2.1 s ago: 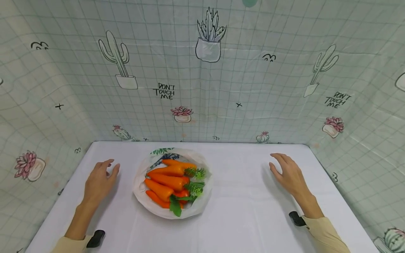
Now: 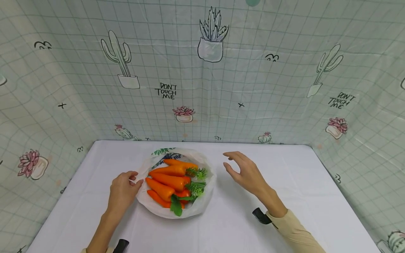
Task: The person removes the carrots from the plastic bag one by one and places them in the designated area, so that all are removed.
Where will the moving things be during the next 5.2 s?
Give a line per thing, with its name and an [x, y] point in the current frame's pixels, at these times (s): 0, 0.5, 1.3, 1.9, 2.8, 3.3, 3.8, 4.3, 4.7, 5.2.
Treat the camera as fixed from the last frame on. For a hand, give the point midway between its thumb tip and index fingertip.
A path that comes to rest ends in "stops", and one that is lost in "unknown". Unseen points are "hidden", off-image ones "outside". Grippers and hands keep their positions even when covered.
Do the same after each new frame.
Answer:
orange carrot with broad leaves: [162, 190] [162, 190] [162, 190] [162, 190] [159, 188] [164, 180] [177, 168] [192, 159] [205, 152] [218, 150]
right hand: [225, 159] [206, 164] [183, 176] [168, 187] [169, 193] [174, 185] [184, 174] [198, 167] [211, 160] [223, 157]

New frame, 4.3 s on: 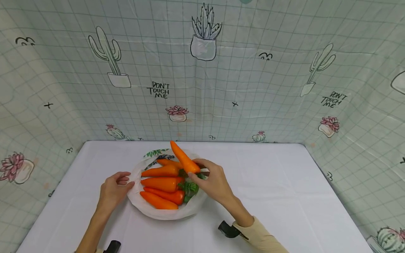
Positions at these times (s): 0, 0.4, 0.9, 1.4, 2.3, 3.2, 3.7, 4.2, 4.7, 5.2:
orange carrot with broad leaves: [185, 160] [199, 152] [212, 150] [218, 154] [218, 159] [222, 157] stops
right hand: [192, 167] [205, 160] [217, 157] [222, 158] [223, 163] [222, 156] [212, 150] [194, 154] [177, 166] [169, 179]

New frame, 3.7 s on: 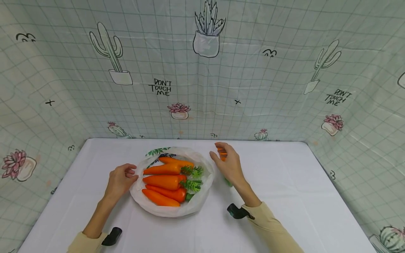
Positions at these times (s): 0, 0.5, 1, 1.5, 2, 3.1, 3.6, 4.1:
deep orange carrot with feathery leaves: [164, 182] [164, 182] [164, 182] [164, 182] [163, 181] [174, 164] [188, 154] [203, 149]
right hand: [214, 148] [196, 153] [179, 165] [171, 177] [171, 182] [183, 167] [195, 159] [211, 155]

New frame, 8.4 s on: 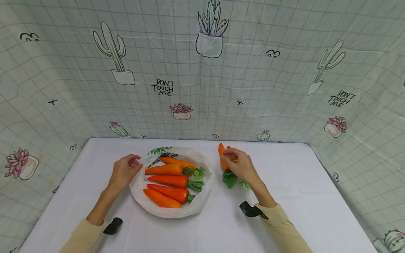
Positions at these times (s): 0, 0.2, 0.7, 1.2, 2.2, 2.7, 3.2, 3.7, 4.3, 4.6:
light orange carrot with feathery leaves: [167, 169] [167, 169] [167, 169] [167, 169] [166, 169] [170, 169] [177, 165] [187, 158] [202, 146] [212, 144]
right hand: [223, 154] [215, 155] [194, 155] [179, 161] [172, 167] [178, 167] [186, 167] [195, 161] [211, 151] [219, 149]

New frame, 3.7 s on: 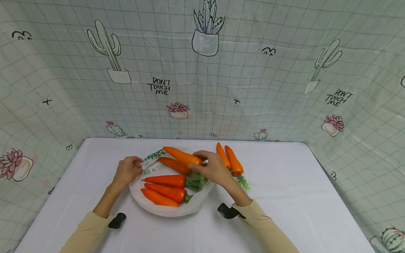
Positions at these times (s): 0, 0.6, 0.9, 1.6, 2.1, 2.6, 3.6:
light orange carrot with feathery leaves: [184, 157] [200, 146] [209, 144] [230, 144] [241, 148] [244, 154] [245, 161]
right hand: [192, 160] [208, 151] [216, 148] [236, 151] [247, 154] [250, 160] [250, 165]

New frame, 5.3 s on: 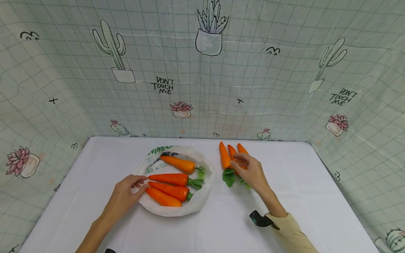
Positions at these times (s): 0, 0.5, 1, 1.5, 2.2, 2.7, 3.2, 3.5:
bright orange carrot: [164, 198] [164, 198] [164, 198] [164, 198] [164, 198] [157, 196] [156, 194] [158, 188]
left hand: [150, 182] [152, 192] [159, 203] [160, 212] [161, 217] [160, 219] [159, 218] [159, 214]
right hand: [233, 158] [215, 161] [195, 167] [177, 177] [164, 193] [162, 199] [162, 197] [164, 190]

